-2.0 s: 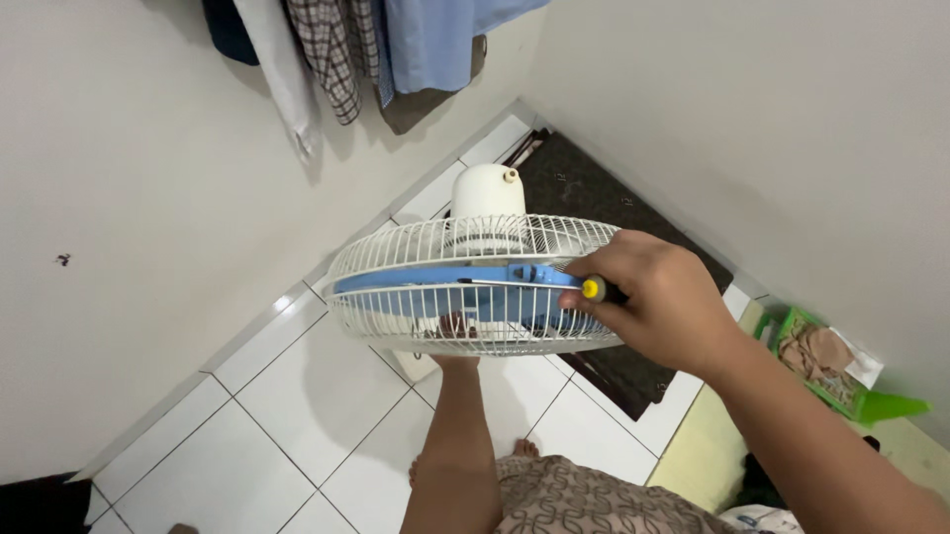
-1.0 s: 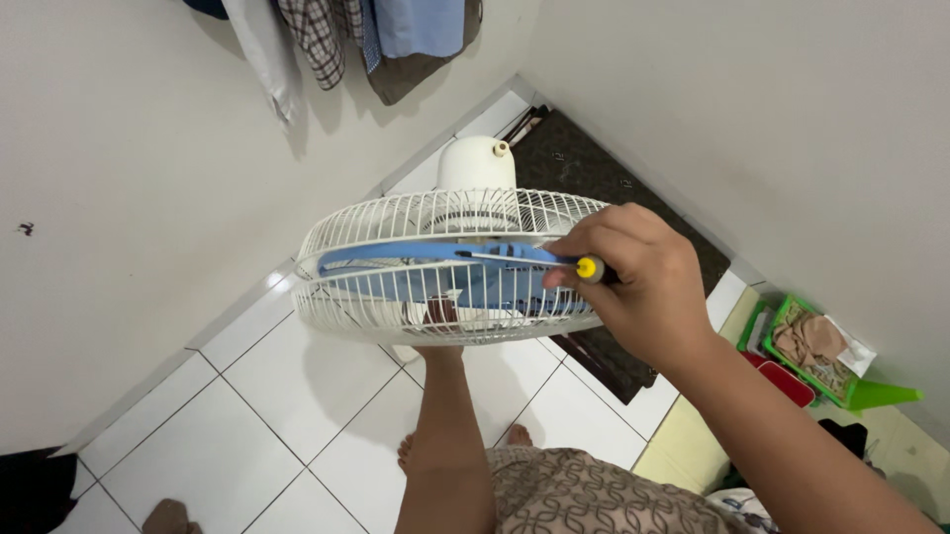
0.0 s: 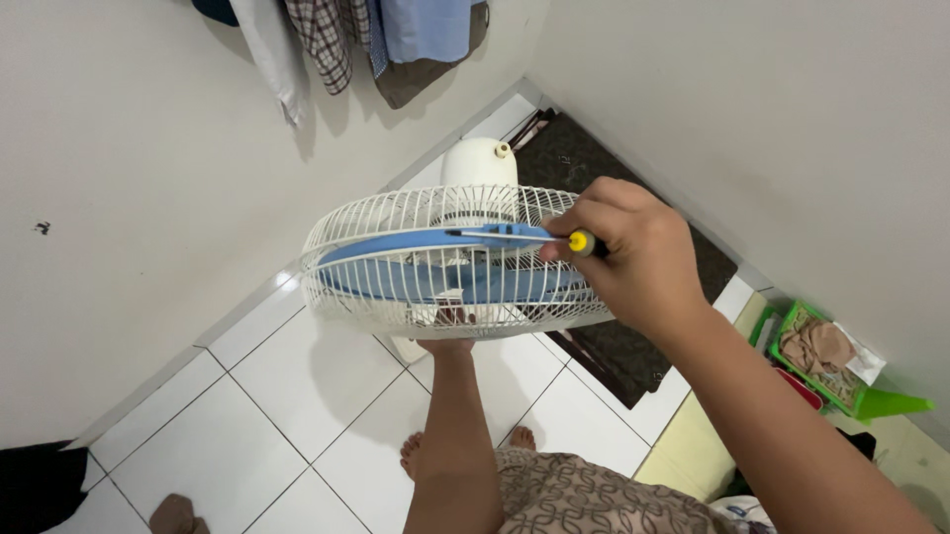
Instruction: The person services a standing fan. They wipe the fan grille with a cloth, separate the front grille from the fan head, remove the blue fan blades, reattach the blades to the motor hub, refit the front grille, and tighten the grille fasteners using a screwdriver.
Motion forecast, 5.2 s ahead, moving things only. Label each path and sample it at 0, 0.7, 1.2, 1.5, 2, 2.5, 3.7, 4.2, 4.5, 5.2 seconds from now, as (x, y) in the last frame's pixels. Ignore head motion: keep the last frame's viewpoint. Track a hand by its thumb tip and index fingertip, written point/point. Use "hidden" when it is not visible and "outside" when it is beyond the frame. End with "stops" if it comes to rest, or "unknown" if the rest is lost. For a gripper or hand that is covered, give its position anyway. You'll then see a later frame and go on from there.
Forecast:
black and yellow screwdriver: (577, 242) (569, 237) (513, 251) (524, 254) (557, 272) (552, 268) (537, 270) (539, 270) (540, 269) (548, 261)
blue fan rim ring: (472, 236) (466, 232) (455, 238) (457, 244) (455, 248) (459, 234) (449, 218) (448, 213) (447, 210) (452, 205)
white front fan grille: (463, 298) (463, 298) (471, 306) (465, 299) (460, 302) (460, 299) (451, 293) (448, 293) stops
left hand: (401, 312)/(426, 275) (396, 302)/(423, 260) (398, 300)/(419, 257) (397, 298)/(416, 258) (384, 293)/(399, 255) (386, 294)/(404, 258) (393, 303)/(407, 281) (390, 296)/(406, 273) (379, 297)/(395, 270) (378, 287)/(403, 273)
right hand: (554, 252)/(558, 228) (555, 248)/(548, 221) (521, 261)/(490, 225) (530, 257)/(491, 224) (528, 259)/(510, 235) (515, 249)/(501, 219) (519, 239)/(502, 208) (513, 231)/(501, 204) (514, 229)/(502, 201) (520, 227)/(508, 208)

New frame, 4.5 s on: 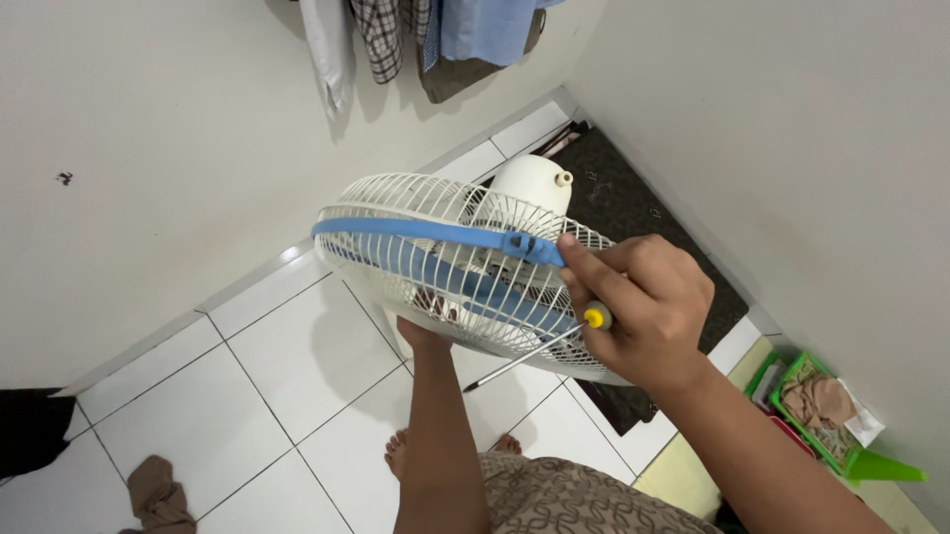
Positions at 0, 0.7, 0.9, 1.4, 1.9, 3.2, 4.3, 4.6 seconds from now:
black and yellow screwdriver: (592, 317) (600, 310) (590, 311) (586, 314) (589, 319) (510, 277) (516, 293) (520, 298)
blue fan rim ring: (502, 240) (507, 234) (509, 234) (523, 239) (520, 241) (476, 214) (465, 217) (465, 220)
left hand: (396, 295)/(415, 269) (397, 284)/(424, 275) (393, 283)/(426, 269) (402, 280)/(424, 254) (396, 282)/(419, 248) (390, 269)/(413, 236) (397, 271)/(417, 247) (399, 269)/(414, 245)
right hand: (568, 269)/(564, 242) (573, 266)/(568, 249) (575, 271)/(566, 248) (572, 275)/(569, 253) (571, 287)/(573, 261) (498, 262)/(443, 224) (504, 260)/(474, 230) (507, 265)/(477, 235)

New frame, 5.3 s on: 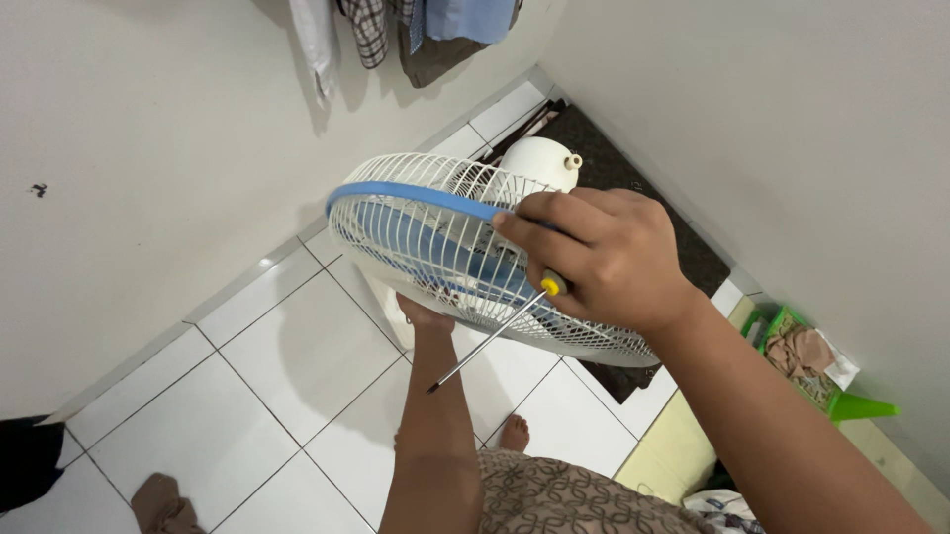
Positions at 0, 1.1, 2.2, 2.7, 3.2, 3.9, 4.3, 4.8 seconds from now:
black and yellow screwdriver: (548, 286) (548, 291) (551, 296) (558, 291) (730, 328) (733, 340) (711, 369) (669, 362)
blue fan rim ring: (490, 214) (486, 216) (488, 220) (502, 223) (528, 222) (507, 219) (501, 220) (483, 206)
left hand: (395, 267)/(412, 241) (414, 268)/(428, 257) (409, 272)/(429, 258) (385, 277)/(410, 244) (393, 277)/(414, 248) (394, 282)/(422, 252) (397, 282)/(427, 254) (395, 293)/(428, 268)
right hand: (528, 255)/(501, 224) (526, 259)/(502, 229) (529, 269)/(498, 233) (536, 237)/(528, 222) (665, 303)/(694, 257) (677, 328)/(687, 319) (679, 347)/(676, 328) (657, 346)/(647, 332)

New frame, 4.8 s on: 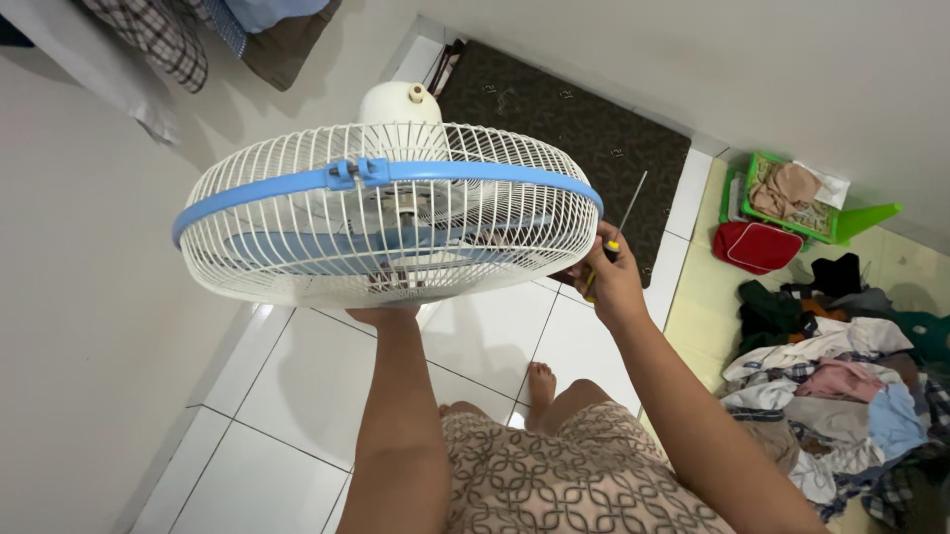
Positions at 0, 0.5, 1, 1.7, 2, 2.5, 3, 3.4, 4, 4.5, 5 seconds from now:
black and yellow screwdriver: (613, 245) (623, 242) (616, 232) (538, 214) (534, 206) (529, 158) (527, 162) (529, 162) (533, 166) (526, 162) (525, 170)
blue fan rim ring: (371, 172) (386, 202) (400, 205) (384, 199) stops
white front fan grille: (389, 255) (402, 268) (411, 260) (391, 268) (399, 266) (407, 265) stops
left hand: (337, 292)/(361, 256) (343, 291)/(372, 263) (187, 295)/(145, 264) (384, 211)/(374, 183) (391, 214)/(375, 188) (385, 215)/(373, 185) stops
right hand: (594, 235)/(584, 226) (570, 247)/(598, 199) (564, 243)/(591, 180) (554, 232)/(551, 192) (544, 230)/(541, 194) (587, 176)/(578, 116) (610, 112)/(590, 108) (611, 127)/(593, 135) (616, 109)/(591, 132) (617, 145)/(607, 123) (601, 172)/(606, 126)

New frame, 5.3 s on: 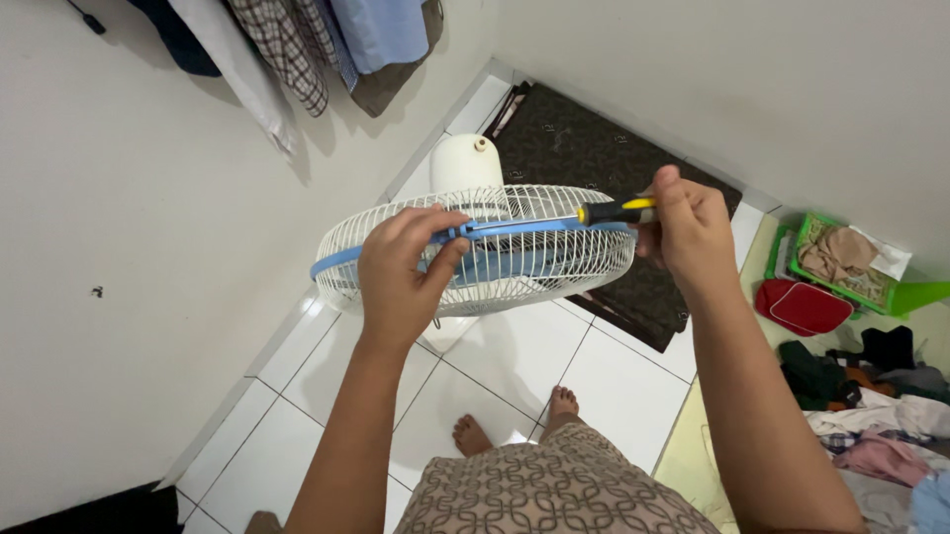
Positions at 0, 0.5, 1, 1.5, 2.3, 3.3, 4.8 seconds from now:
right hand: (665, 172)/(637, 205) (666, 178)/(647, 167) (657, 205)/(653, 196) (645, 243)/(657, 200) (661, 195)/(655, 180) (664, 197)/(639, 194) (653, 199)/(637, 186)

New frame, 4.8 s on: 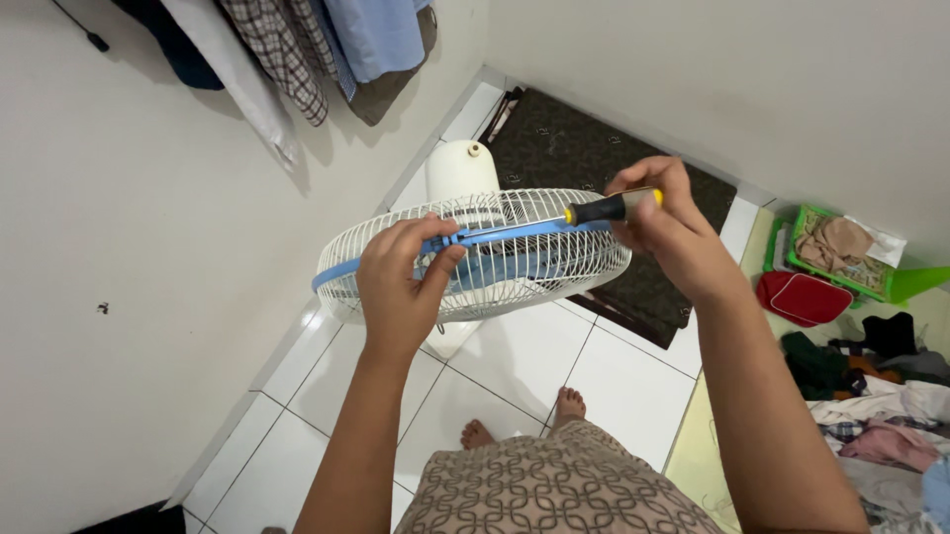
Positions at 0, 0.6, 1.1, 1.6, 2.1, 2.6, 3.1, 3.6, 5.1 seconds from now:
black and yellow screwdriver: (570, 215) (570, 222) (571, 224) (574, 226) (587, 241) (670, 153) (646, 166) (706, 198) (647, 222)
blue fan rim ring: (460, 237) (461, 238) (462, 240) (462, 242) (461, 241) (481, 244) (472, 255) (536, 246) hidden
white front fan grille: (475, 285) (474, 285) (475, 287) (475, 287) (470, 288) (488, 287) (481, 296) (550, 285) hidden
white standing fan: (466, 209) (466, 209) (466, 209) (466, 209) (466, 209) (465, 213) (466, 219) (516, 223) (488, 237)
left hand: (464, 244)/(450, 230) (463, 245)/(449, 232) (464, 249)/(450, 234) (466, 252)/(452, 236) (455, 256)/(443, 230) (338, 286)/(330, 268) (312, 293)/(317, 283) (648, 259)/(649, 251) (627, 247)/(625, 252)
right hand: (648, 198)/(632, 185) (639, 190)/(616, 208) (645, 179)/(628, 225) (626, 225)/(628, 204) (643, 227)/(622, 233) (681, 193)/(662, 182) (652, 210)/(645, 197) (711, 235)/(713, 224) (671, 257)/(667, 264)

